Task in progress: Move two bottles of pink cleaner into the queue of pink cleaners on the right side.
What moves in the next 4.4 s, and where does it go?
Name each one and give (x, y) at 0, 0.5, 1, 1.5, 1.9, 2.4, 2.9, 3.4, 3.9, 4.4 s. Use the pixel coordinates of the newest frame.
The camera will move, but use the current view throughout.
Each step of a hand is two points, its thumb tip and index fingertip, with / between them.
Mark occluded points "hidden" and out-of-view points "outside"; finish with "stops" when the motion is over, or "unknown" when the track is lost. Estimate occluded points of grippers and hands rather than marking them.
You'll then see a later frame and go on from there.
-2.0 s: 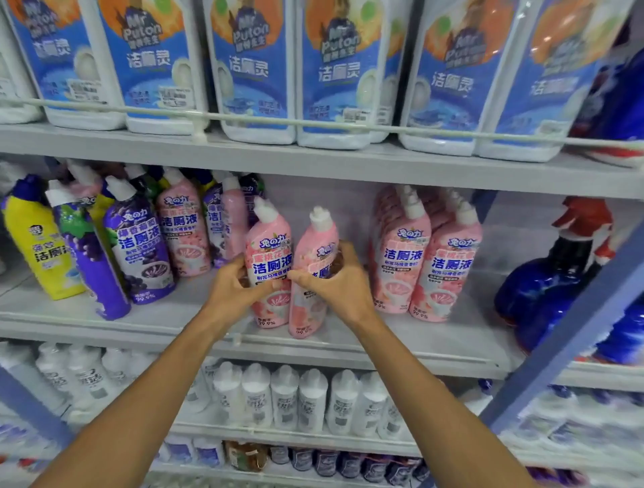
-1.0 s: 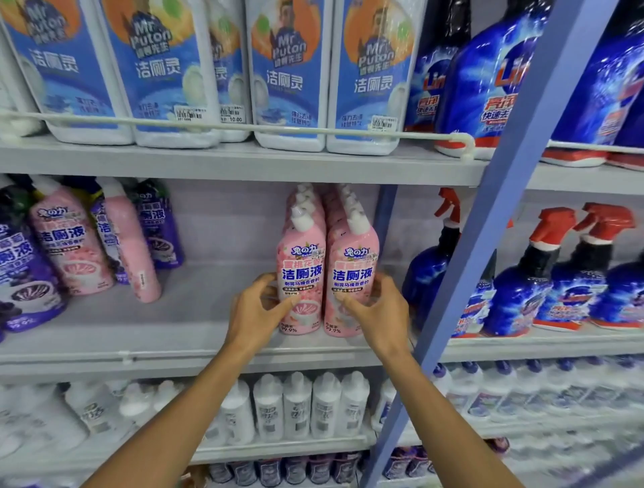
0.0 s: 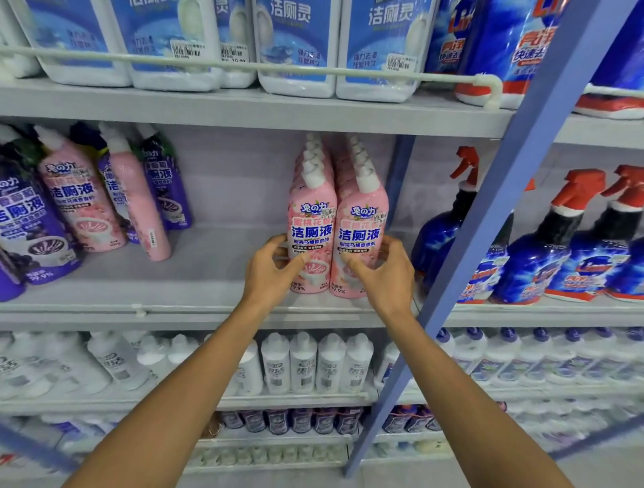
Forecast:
pink cleaner bottle: (80, 194) (80, 194) (80, 194) (80, 194) (87, 202) (85, 216) (122, 231) (167, 224) (204, 216) (211, 211)
pink cleaner bottle: (140, 199) (140, 199) (140, 199) (140, 199) (140, 204) (152, 215) (175, 232) (202, 225) (245, 212) (253, 208)
left hand: (308, 253)/(297, 238) (194, 239)/(211, 246) outside/(39, 258) (22, 148)/(45, 149) (77, 150)/(66, 153) (78, 151)/(50, 163) (110, 232)/(110, 212) (156, 239)/(156, 217) (197, 237)/(194, 218) (205, 230)/(197, 216)
right hand: (343, 253)/(375, 239) (350, 261)/(356, 257) (174, 234)/(184, 236) (126, 161)/(122, 156) (107, 173)/(122, 159) (124, 177)/(139, 167) (139, 233)/(169, 214) (194, 237)/(209, 212) (242, 232)/(254, 216) (241, 235)/(256, 218)

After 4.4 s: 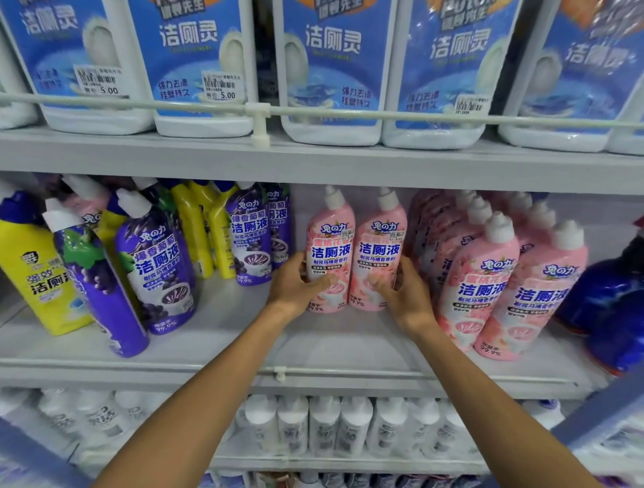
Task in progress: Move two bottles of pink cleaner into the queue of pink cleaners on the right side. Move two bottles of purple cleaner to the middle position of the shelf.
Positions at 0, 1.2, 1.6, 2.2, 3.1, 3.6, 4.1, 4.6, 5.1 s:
pink cleaner bottle: (329, 254) (347, 239) (344, 240) (338, 239) (335, 239) (362, 244) (398, 244) stops
pink cleaner bottle: (377, 253) (384, 233) (381, 232) (383, 235) (387, 234) (380, 230) stops
left hand: (335, 278)/(321, 261) (349, 258)/(337, 242) (346, 260)/(334, 245) (337, 261)/(329, 246) (334, 263)/(327, 248) (360, 270)/(352, 253) (397, 268)/(374, 259) (334, 263)/(330, 253) (127, 288)/(139, 281)
right hand: (369, 283)/(383, 264) (374, 250)/(390, 239) (372, 248)/(391, 239) (361, 246)/(392, 243) (388, 252)/(389, 254) (422, 270)/(401, 272) (449, 301)/(415, 297) (398, 290)/(387, 291) (244, 266)/(234, 266)

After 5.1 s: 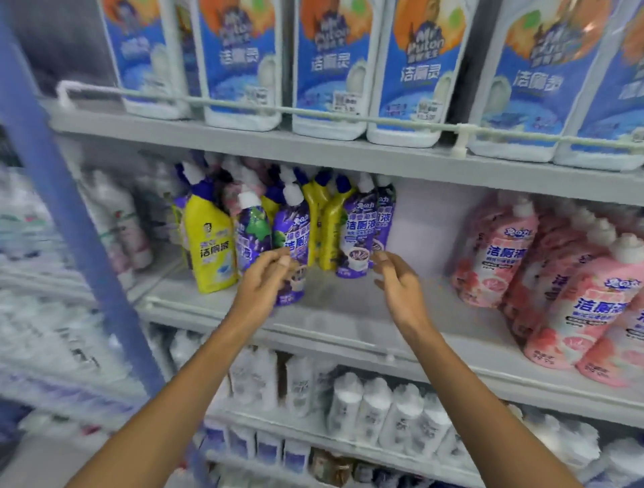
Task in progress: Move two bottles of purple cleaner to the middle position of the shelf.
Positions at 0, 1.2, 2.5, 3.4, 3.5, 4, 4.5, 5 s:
purple cleaner bottle: (253, 236) (256, 256) (318, 240) (339, 234) (340, 233) (327, 211) stops
purple cleaner bottle: (292, 241) (293, 248) (359, 242) (377, 242) (378, 241) (376, 233) stops
yellow cleaner bottle with blue cap: (270, 208) (270, 208) (270, 208) (270, 208) (270, 208) (270, 208) (270, 208) (244, 231)
left hand: (289, 259)/(293, 255) (263, 264)/(252, 237) (326, 255)/(306, 241) (345, 244)/(321, 237) (344, 244)/(321, 237) (281, 239)/(292, 244) (121, 224)/(152, 237) (215, 223)/(198, 209)
right hand: (382, 254)/(368, 254) (292, 217)/(300, 214) (357, 244)/(374, 236) (382, 240)/(393, 230) (382, 240)/(394, 230) (407, 244)/(392, 248) (299, 216)/(288, 230) (260, 219)/(281, 211)

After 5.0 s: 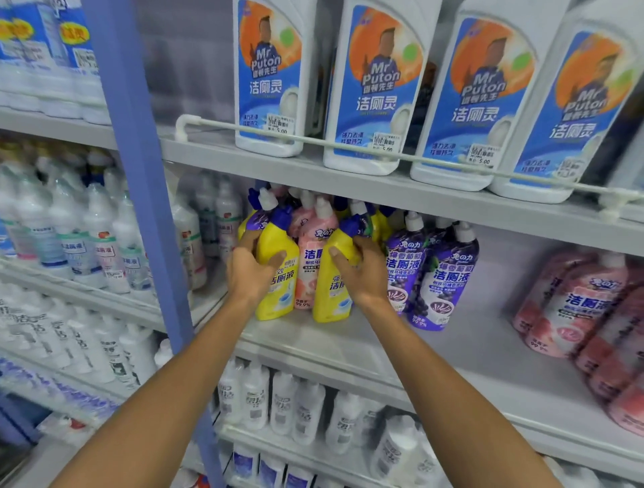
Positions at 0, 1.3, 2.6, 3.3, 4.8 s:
yellow cleaner bottle with blue cap: (276, 268) (412, 288) stops
yellow cleaner bottle with blue cap: (336, 272) (474, 301) stops
pink cleaner bottle: (301, 221) (301, 221) (301, 221) (310, 253) (520, 333)
pink cleaner bottle: (314, 254) (314, 254) (314, 254) (344, 270) (588, 352)
left hand: (287, 253)/(269, 236) (425, 275)/(412, 256) (275, 200)/(290, 211) (332, 213)/(326, 214) (523, 371)/(506, 338)
right hand: (331, 251)/(349, 243) (472, 276)/(491, 272) (347, 212)/(339, 212) (355, 220)/(358, 221) (569, 357)/(590, 351)

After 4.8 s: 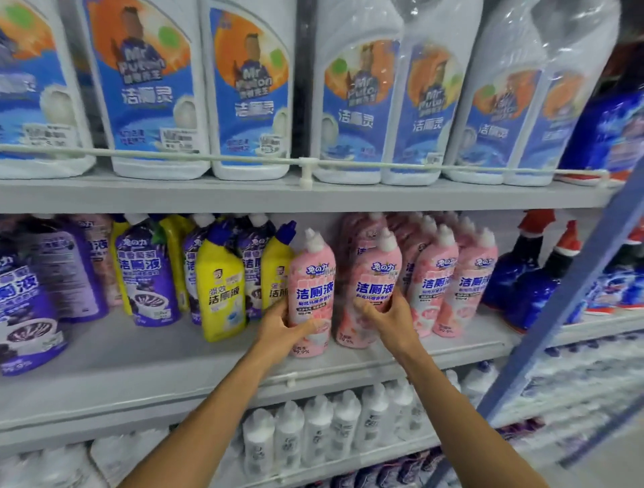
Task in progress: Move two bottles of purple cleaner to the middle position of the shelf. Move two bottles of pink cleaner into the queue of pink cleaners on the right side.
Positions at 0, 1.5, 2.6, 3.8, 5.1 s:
pink cleaner bottle: (311, 297) (312, 292) (378, 282) stops
pink cleaner bottle: (369, 292) (371, 264) (363, 262) stops
purple cleaner bottle: (22, 312) (22, 312) (22, 312) (22, 312) (49, 306)
left hand: (324, 328)/(310, 304) (322, 323)/(309, 299) (376, 309)/(369, 293) (44, 343)/(95, 338) (43, 284)/(29, 272)
right hand: (355, 302)/(371, 291) (356, 292)/(384, 285) (445, 305)/(415, 299) (217, 316)/(198, 323) (118, 254)/(143, 226)

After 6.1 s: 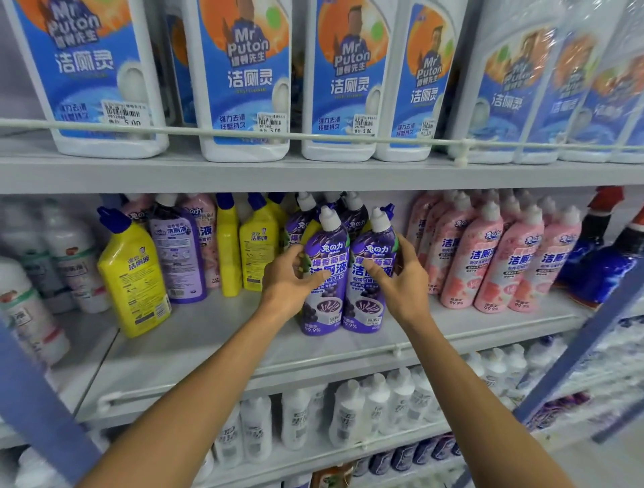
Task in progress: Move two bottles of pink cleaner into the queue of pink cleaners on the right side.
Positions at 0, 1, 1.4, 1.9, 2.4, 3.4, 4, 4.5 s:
yellow cleaner bottle with blue cap: (133, 277) (133, 277) (133, 277) (133, 277) (131, 274) (254, 276) (274, 272) (274, 273)
purple cleaner bottle: (178, 252) (178, 252) (178, 252) (178, 252) (174, 254) (283, 286) (316, 277) (312, 280)
left hand: (329, 272)/(313, 255) (288, 267)/(283, 258) (169, 272)/(192, 284) (80, 250)/(108, 263) (135, 251)/(124, 254) (264, 254)/(258, 249) (284, 251)/(277, 245) (284, 253)/(278, 251)
right hand: (364, 262)/(387, 233) (382, 264)/(385, 262) (303, 261)/(287, 273) (222, 223)/(209, 239) (158, 220)/(178, 220) (280, 255)/(306, 242) (318, 260)/(341, 237) (313, 264)/(336, 240)

